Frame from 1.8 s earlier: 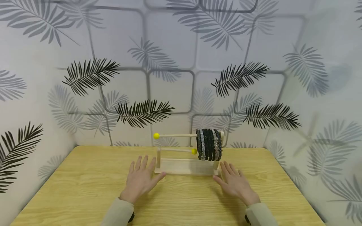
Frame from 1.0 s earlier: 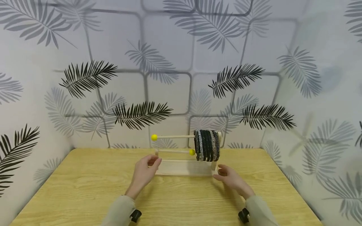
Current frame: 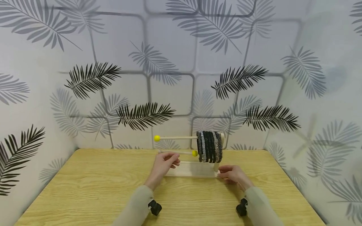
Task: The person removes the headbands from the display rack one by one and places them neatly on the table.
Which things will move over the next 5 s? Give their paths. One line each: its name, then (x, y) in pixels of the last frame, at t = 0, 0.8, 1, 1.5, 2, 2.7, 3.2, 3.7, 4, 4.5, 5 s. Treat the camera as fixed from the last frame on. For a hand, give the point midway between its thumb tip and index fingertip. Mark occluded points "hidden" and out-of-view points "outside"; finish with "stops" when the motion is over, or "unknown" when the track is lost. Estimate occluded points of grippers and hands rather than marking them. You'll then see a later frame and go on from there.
dark gray beaded headband: (200, 146) (200, 146) (200, 146) (200, 145) (193, 146) (175, 147) (170, 147) (167, 145) (164, 143) (159, 142) (154, 141)
left hand: (181, 151) (196, 151) (199, 151) (201, 152) (194, 146) (179, 144) (174, 146) (171, 146) (167, 143) (161, 142) (159, 143)

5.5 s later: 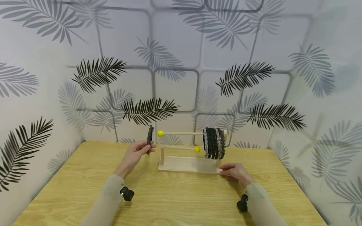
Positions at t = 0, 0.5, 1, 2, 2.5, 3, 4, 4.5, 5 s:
dark gray beaded headband: (150, 139) (143, 144) (137, 145) (121, 152) (118, 155) (113, 158) (100, 153) (93, 151) (92, 150)
left hand: (156, 142) (148, 146) (143, 147) (132, 156) (128, 158) (124, 161) (111, 157) (106, 154) (105, 153)

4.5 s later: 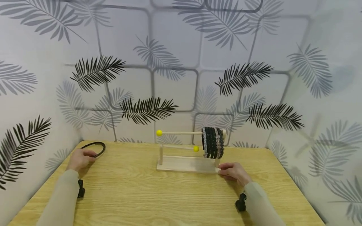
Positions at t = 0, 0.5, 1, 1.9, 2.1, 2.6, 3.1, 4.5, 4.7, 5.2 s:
left hand: (104, 153) (104, 152) (104, 152) (115, 143) (122, 142) (146, 145) (165, 145) (190, 148) (193, 148) (200, 148)

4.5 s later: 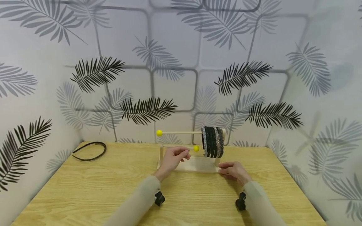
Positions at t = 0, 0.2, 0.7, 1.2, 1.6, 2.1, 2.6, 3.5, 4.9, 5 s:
silver rhinestone headband: (205, 141) (205, 141) (205, 141) (205, 142) (204, 142) (199, 141) (188, 138) (167, 136) (151, 135) (150, 136)
left hand: (190, 148) (193, 148) (200, 147) (207, 147) (207, 148) (200, 143) (190, 141) (169, 137) (157, 137) (155, 137)

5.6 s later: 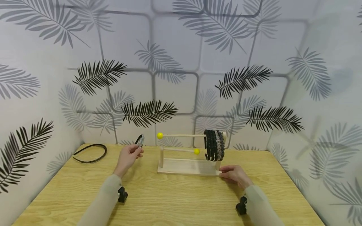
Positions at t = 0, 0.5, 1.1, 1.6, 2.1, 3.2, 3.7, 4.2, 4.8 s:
silver rhinestone headband: (138, 145) (130, 150) (122, 154) (118, 154) stops
left hand: (146, 144) (143, 148) (138, 154) (135, 156) (134, 156) (142, 151) (146, 147) (155, 143) (171, 148)

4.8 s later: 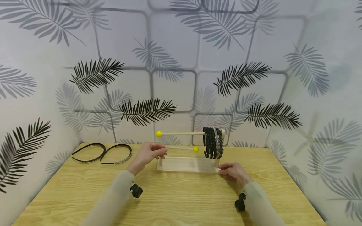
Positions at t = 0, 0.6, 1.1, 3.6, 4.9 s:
black toothed headband: (207, 142) (207, 142) (207, 142) (196, 142) (176, 141)
left hand: (169, 146) (184, 149) (196, 149) (199, 143) (180, 139)

